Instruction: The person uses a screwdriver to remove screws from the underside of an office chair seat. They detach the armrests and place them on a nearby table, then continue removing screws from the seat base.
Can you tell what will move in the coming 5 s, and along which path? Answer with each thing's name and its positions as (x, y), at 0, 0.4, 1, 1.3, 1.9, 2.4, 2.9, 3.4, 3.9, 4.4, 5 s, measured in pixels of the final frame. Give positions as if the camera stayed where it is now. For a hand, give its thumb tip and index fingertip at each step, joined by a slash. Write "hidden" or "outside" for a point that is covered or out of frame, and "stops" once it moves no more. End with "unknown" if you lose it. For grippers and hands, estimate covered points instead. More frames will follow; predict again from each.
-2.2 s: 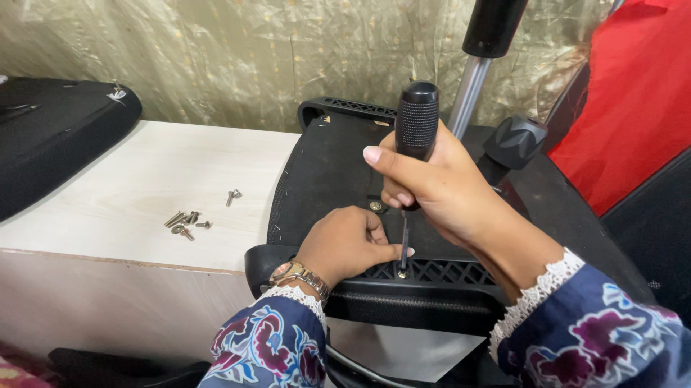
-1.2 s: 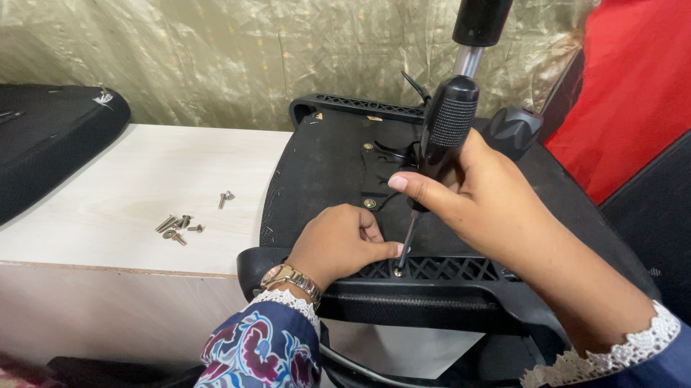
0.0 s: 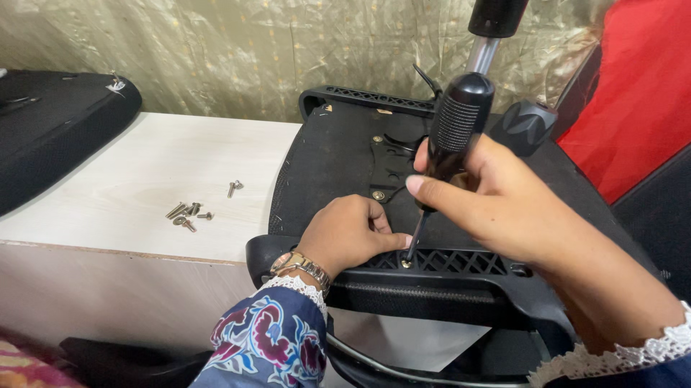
black-handled screwdriver: (443, 164) (470, 161) (463, 161) (467, 162) (466, 161) (456, 162) (460, 156) (466, 158) (471, 157) (481, 161) (464, 159)
right hand: (418, 188)/(416, 166) (443, 178)/(443, 158) (430, 178)/(444, 149) (436, 176)/(443, 144) (437, 179)/(449, 150) (428, 188)/(437, 151) (446, 171)/(448, 130) (449, 182)/(450, 135) (449, 178)/(455, 133) (448, 173)/(455, 138) (440, 185)/(443, 147)

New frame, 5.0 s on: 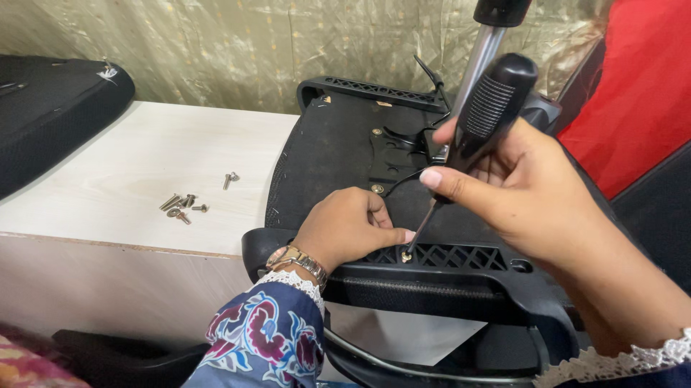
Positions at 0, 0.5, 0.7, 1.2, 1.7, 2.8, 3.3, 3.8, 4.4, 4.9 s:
black-handled screwdriver: (466, 151) (500, 148) (517, 143) (433, 185) (418, 199) stops
left hand: (408, 242)/(378, 236) (410, 263)/(407, 247) (407, 261)/(404, 248) (374, 179)/(368, 195) (380, 212)/(372, 202) (381, 221)/(369, 205) stops
right hand: (441, 178)/(445, 139) (500, 138)/(503, 116) (515, 134)/(514, 130) (470, 178)/(467, 178) (445, 210)/(456, 183) (402, 256)/(418, 248) (404, 260)/(416, 247) (398, 257)/(400, 244) (407, 258)/(420, 244) (403, 257)/(404, 245)

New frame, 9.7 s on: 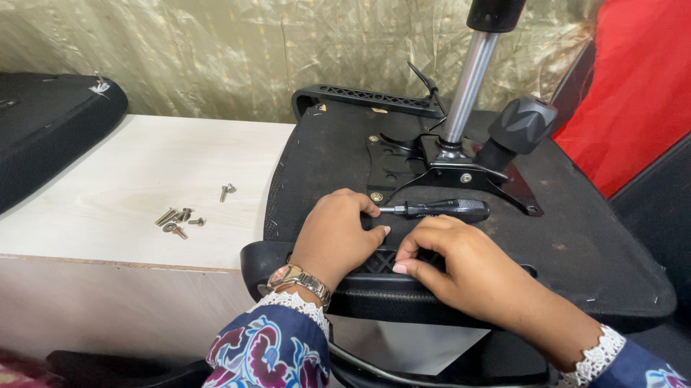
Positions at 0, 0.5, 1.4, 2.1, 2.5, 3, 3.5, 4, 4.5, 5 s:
long metal screw: hidden (408, 267) hidden hidden (409, 267) hidden hidden hidden (400, 217) (377, 209)
left hand: (384, 232)/(373, 214) (384, 231)/(374, 214) (381, 232)/(371, 215) (385, 233)/(374, 216) (383, 232)/(372, 215) (382, 232)/(372, 215) (384, 231)/(373, 215) (383, 232)/(372, 215) (385, 227)/(376, 213) (385, 213)/(384, 205)
right hand: (402, 274)/(403, 260) (397, 261)/(428, 255) (402, 268)/(402, 256) (397, 266)/(423, 254) (413, 263)/(406, 256) (405, 266)/(397, 255) (397, 267)/(420, 258) (398, 267)/(414, 254) (411, 221)/(406, 210) (393, 206)/(392, 199)

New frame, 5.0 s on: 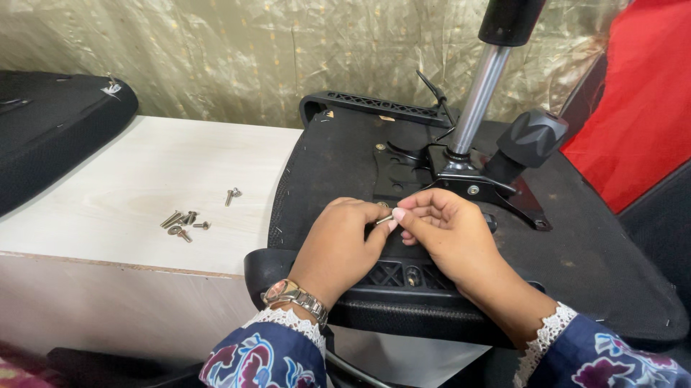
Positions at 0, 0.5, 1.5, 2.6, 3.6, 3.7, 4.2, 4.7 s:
black-handled screwdriver: (425, 223) (425, 223) (420, 224) (428, 174) (338, 173) (334, 170) (333, 169) (325, 168)
long metal screw: (385, 219) (253, 170) hidden (235, 195) stops
left hand: (393, 223)/(392, 215) (252, 176)/(250, 171) (278, 190)/(275, 184) (332, 230)/(327, 219) (330, 226)/(327, 216) (328, 222)/(325, 215) (325, 216)/(323, 214) (301, 219)/(299, 224)
right hand: (401, 215)/(400, 208) (392, 224)/(391, 220) (442, 235)/(442, 205) (463, 130)/(444, 144) (322, 146)/(361, 123) (316, 137)/(352, 120) (321, 135)/(332, 119) (288, 171)/(312, 136)

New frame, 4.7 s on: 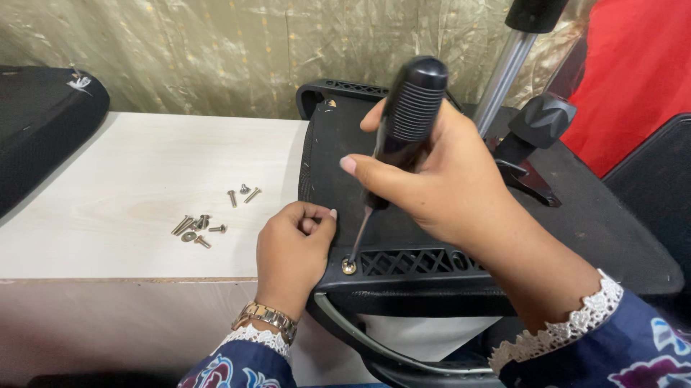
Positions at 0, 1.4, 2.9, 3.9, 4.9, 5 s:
black-handled screwdriver: (393, 160) (369, 155) (374, 152) (390, 154) (400, 157) (389, 154)
right hand: (354, 165)/(375, 127) (342, 189)/(342, 148) (363, 169)/(367, 125) (369, 174)/(367, 136) (373, 177)/(386, 134) (374, 175)/(382, 126)

